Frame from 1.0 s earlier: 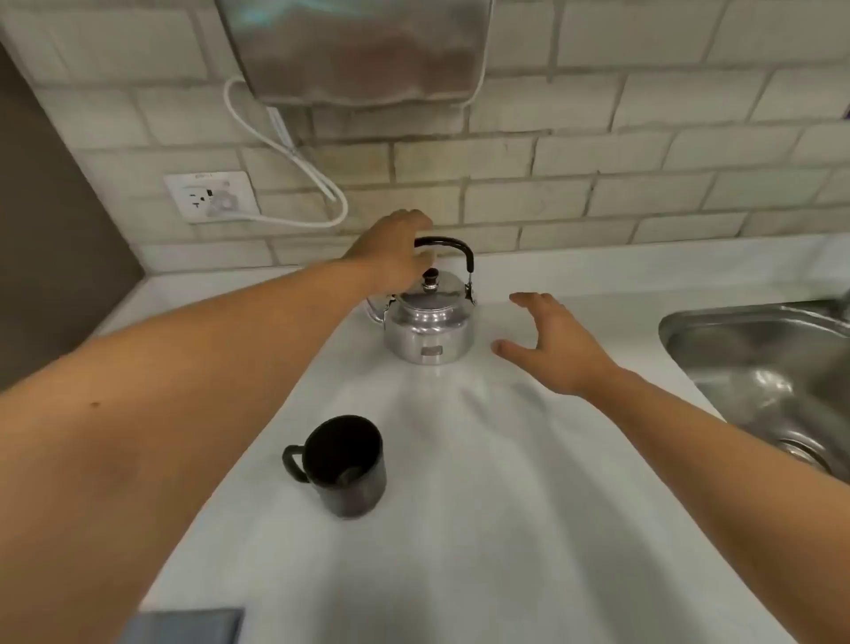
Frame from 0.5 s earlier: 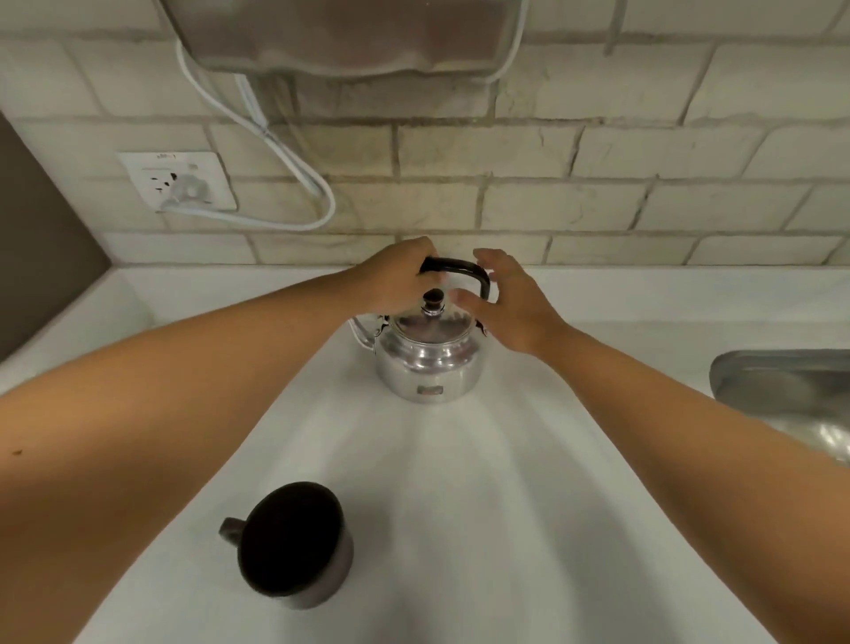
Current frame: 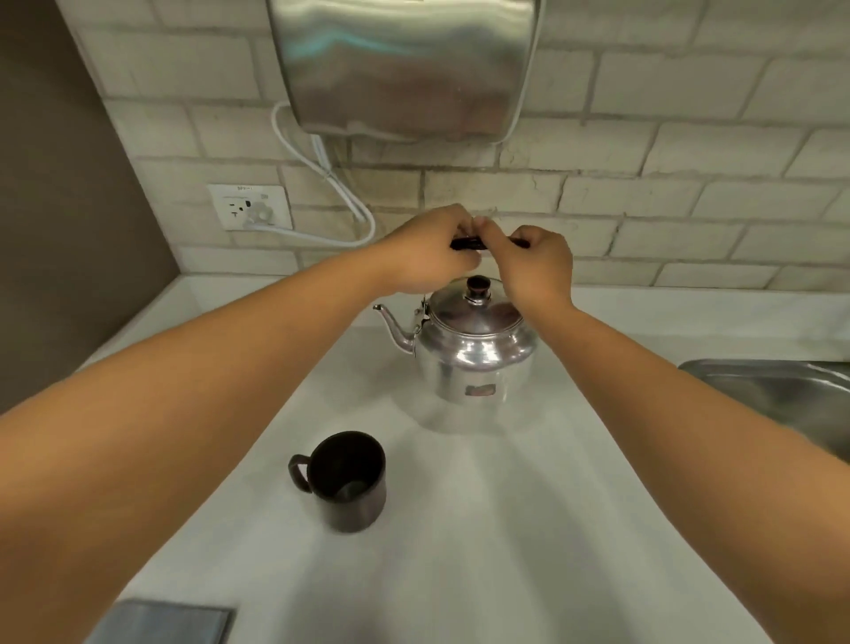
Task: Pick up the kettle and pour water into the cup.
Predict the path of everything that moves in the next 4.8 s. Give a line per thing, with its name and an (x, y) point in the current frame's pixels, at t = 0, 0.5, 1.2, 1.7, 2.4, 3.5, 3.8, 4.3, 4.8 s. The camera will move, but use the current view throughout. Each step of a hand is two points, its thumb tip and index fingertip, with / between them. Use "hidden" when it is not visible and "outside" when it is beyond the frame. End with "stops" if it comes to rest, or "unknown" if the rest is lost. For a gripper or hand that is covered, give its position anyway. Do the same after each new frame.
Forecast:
silver kettle with black handle: (475, 340) (500, 451) (485, 513) (474, 494) (463, 487) (475, 478) (478, 483) (463, 464) (437, 362)
left hand: (481, 252)/(481, 233) (266, 395)/(282, 395) (291, 448)/(308, 467) (296, 448)/(312, 468) (295, 447)/(311, 466) (297, 447)/(312, 468) (296, 447)/(311, 469) (297, 453)/(307, 476) (317, 364)/(316, 389)
right hand: (481, 218)/(511, 260) (545, 277)/(578, 325) (462, 353)/(505, 387) (426, 337)/(472, 365) (397, 327)/(445, 354) (396, 318)/(449, 341) (421, 327)/(466, 352) (477, 317)/(517, 350) (459, 257)/(487, 286)

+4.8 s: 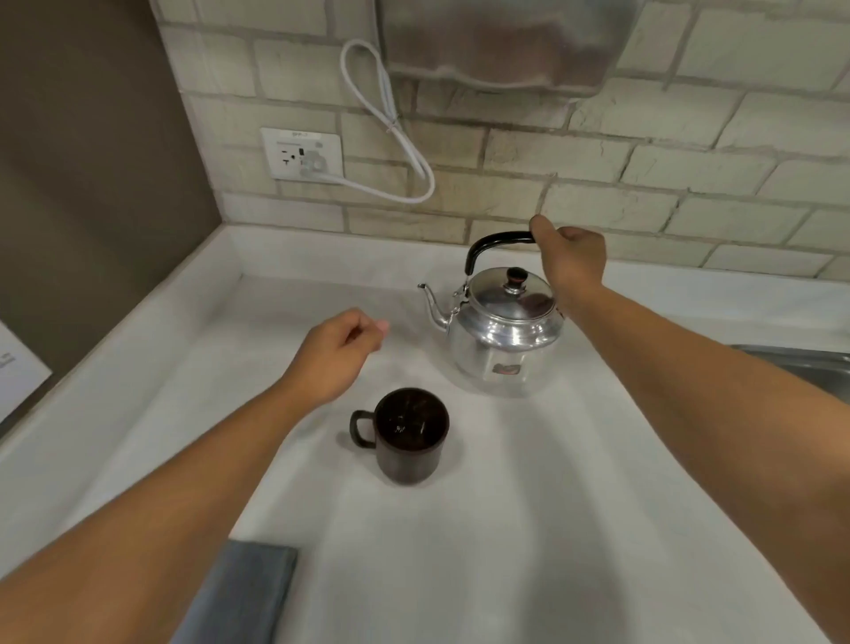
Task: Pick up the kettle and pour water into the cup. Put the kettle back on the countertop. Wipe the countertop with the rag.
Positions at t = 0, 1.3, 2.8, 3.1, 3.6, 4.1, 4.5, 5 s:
silver kettle with black handle: (505, 325) (495, 298) (489, 312) stops
gray rag: (239, 598) (239, 598) (239, 598) (207, 599) (249, 586) (334, 611) (460, 445) (388, 630)
left hand: (382, 320)/(378, 345) (465, 244)/(482, 227) (303, 491)/(315, 460) (265, 634)/(264, 546) (300, 635)/(320, 557) outside/(406, 577) (507, 456)/(491, 414) outside/(473, 615)
right hand: (532, 220)/(563, 251) (544, 243)/(535, 229) (423, 526)/(411, 492) (425, 643)/(456, 550) (432, 639)/(461, 551) (531, 594)/(544, 528) (553, 592)/(552, 524) (549, 588)/(555, 528)

